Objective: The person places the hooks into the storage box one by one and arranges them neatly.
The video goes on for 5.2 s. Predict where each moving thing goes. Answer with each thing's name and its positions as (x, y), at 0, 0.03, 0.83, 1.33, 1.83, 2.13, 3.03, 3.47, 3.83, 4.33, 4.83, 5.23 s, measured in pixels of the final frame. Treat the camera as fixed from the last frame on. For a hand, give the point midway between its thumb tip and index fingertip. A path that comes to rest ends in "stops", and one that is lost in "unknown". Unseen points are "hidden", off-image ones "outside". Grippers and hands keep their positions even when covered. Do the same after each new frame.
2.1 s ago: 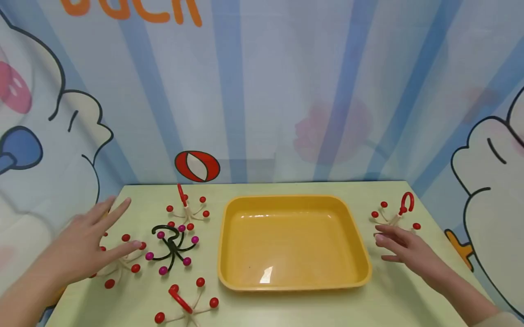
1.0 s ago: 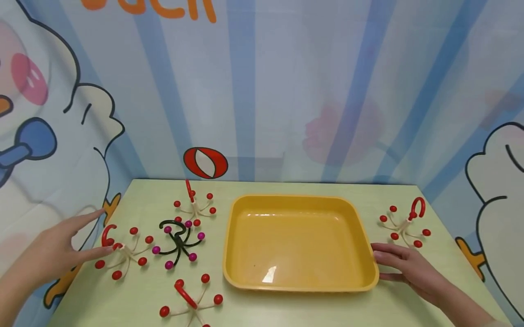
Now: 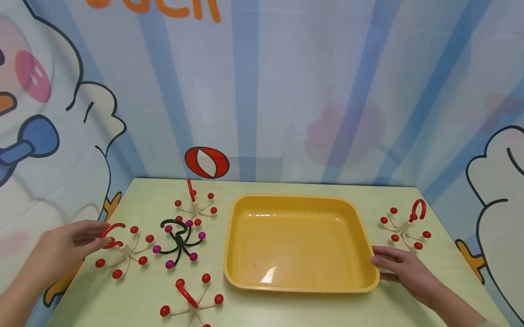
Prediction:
cream multi-prong hook with red tips: (127, 251) (127, 251) (130, 252) (130, 249) (124, 234) (132, 223) (192, 199) (226, 202) (245, 212) (253, 220) (263, 221) (262, 223)
left hand: (120, 231) (120, 231) (128, 229) (124, 226) (120, 209) (129, 196) (189, 172) (221, 175) (241, 184) (253, 193) (263, 198) (265, 201)

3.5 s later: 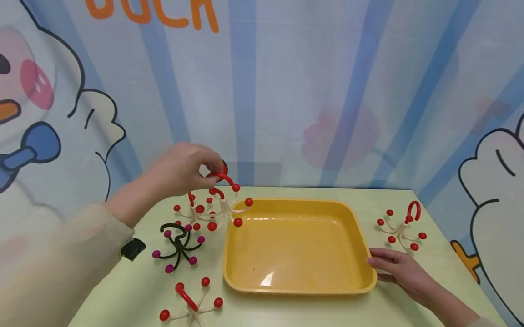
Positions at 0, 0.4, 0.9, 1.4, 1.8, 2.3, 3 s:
cream multi-prong hook with red tips: (224, 205) (244, 215) (252, 222) (261, 224) stops
left hand: (220, 178) (240, 187) (251, 196) (261, 201) (263, 204) (260, 203) (242, 195)

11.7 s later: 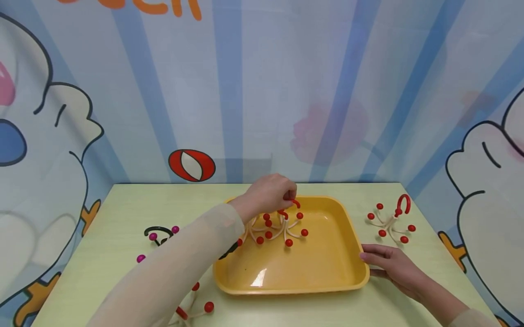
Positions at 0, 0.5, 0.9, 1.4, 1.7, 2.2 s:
left hand: (289, 202) (289, 202) (289, 198) (273, 192) (255, 193) (218, 198)

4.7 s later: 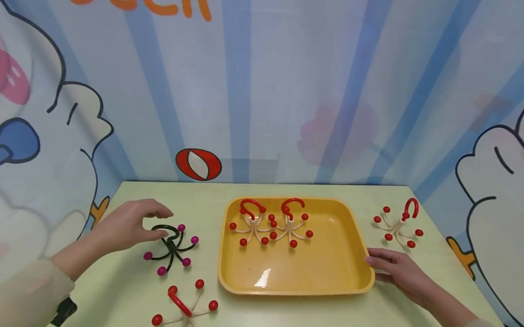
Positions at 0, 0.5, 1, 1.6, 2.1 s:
black multi-prong hook with magenta tips: (171, 246) (171, 246) (174, 241) (171, 217) (187, 207)
left hand: (178, 221) (174, 224) (176, 220) (171, 194) (188, 179)

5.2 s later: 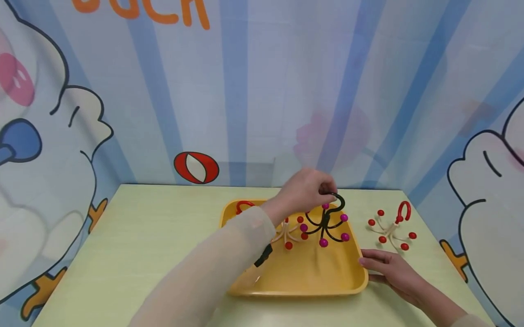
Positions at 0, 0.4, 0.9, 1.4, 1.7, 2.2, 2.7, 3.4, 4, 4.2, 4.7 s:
left hand: (330, 196) (328, 200) (330, 204) (329, 207) (327, 208) (327, 208) (325, 203) (297, 199) (254, 209) (240, 213) (209, 233)

